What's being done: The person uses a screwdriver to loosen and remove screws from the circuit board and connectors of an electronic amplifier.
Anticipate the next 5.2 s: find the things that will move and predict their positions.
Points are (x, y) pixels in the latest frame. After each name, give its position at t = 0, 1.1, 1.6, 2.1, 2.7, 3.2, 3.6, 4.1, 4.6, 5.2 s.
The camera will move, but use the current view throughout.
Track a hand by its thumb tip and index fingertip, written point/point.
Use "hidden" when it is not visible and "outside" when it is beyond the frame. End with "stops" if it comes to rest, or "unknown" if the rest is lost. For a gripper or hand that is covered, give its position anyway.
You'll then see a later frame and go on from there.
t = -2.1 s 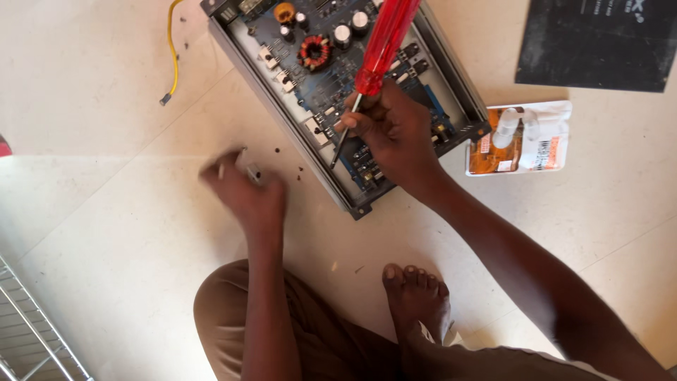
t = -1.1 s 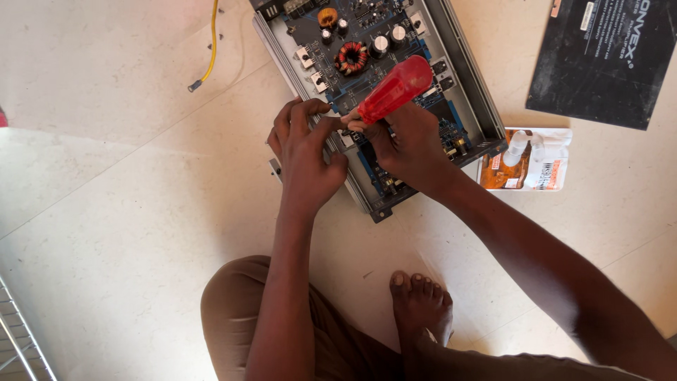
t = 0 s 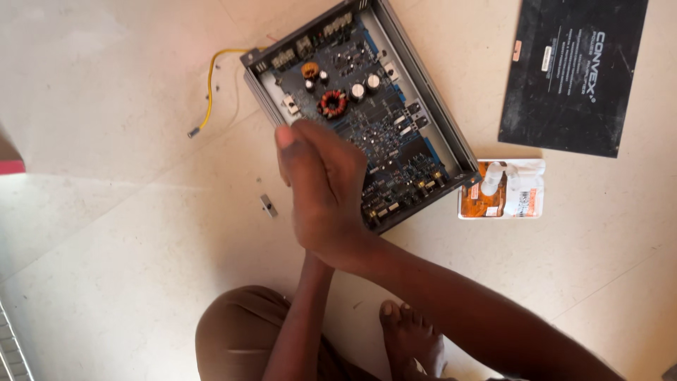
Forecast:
red-handled screwdriver: hidden (331, 138) (326, 133) (343, 161) (349, 151) (353, 144) (363, 166) (340, 160) (341, 147) (340, 149)
left hand: (290, 190)/(290, 181) (336, 185)/(290, 154) (328, 178)/(324, 164) (340, 185)/(320, 159) (338, 183)/(323, 158) (339, 186)/(323, 156) (342, 183)/(325, 153) (348, 183)/(330, 153) stops
right hand: (279, 123)/(298, 174) (332, 90)/(336, 132) (308, 156)/(317, 140) (334, 170)/(331, 158) (328, 172)/(327, 159) (342, 162)/(332, 154) (345, 174)/(346, 162) (339, 170)/(338, 154) stops

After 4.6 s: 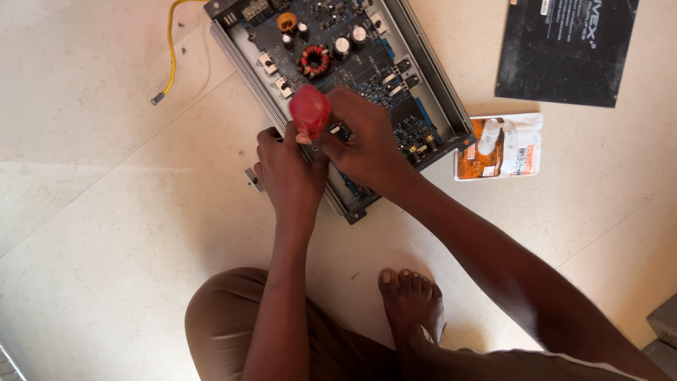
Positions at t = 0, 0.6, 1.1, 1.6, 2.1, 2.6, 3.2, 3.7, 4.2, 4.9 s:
red-handled screwdriver: (309, 113) (308, 115) (310, 128) (355, 104) (367, 96) (410, 87) (294, 17) (290, 18) (274, 24) (223, 29)
small metal clamp bar with screw: (308, 137) (308, 137) (308, 137) (308, 137) (309, 133) (223, 158) hidden hidden hidden (199, 122)
left hand: (323, 156)/(298, 121) (323, 156)/(300, 119) (319, 152)/(299, 119) (322, 154)/(299, 124) (320, 147)/(293, 118) (238, 163)/(213, 147) (226, 118)/(213, 108) (254, 103)/(263, 67) (255, 108)/(266, 76) (278, 96)/(224, 66)
right hand: (307, 137)/(307, 117) (307, 138)/(307, 120) (308, 145)/(302, 124) (311, 134)/(319, 125) (327, 121)/(316, 96) (361, 106)/(352, 69) (268, 52)/(267, 40) (262, 46)/(267, 25) (254, 52)/(257, 29) (236, 5)/(228, 22)

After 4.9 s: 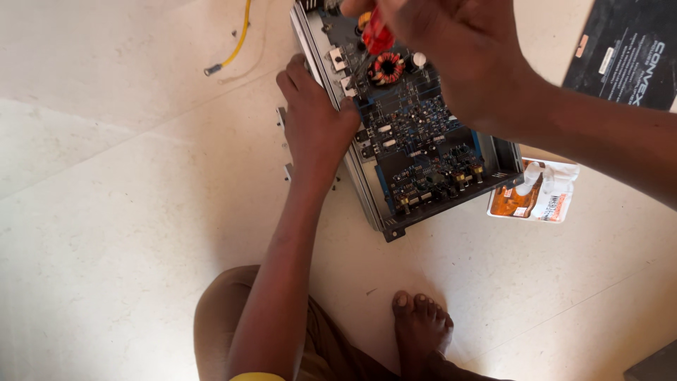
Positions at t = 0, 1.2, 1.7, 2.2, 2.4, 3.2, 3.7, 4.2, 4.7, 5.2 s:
red-handled screwdriver: (378, 35) (395, 58) (402, 46) (407, 37) (434, 48) outside outside outside outside outside
left hand: (347, 101)/(300, 58) (341, 97)/(315, 60) (365, 107)/(316, 63) (391, 50)/(398, 34) (405, 61)/(413, 44) outside outside outside outside outside
right hand: (411, 16)/(379, 28) outside/(416, 10) unknown

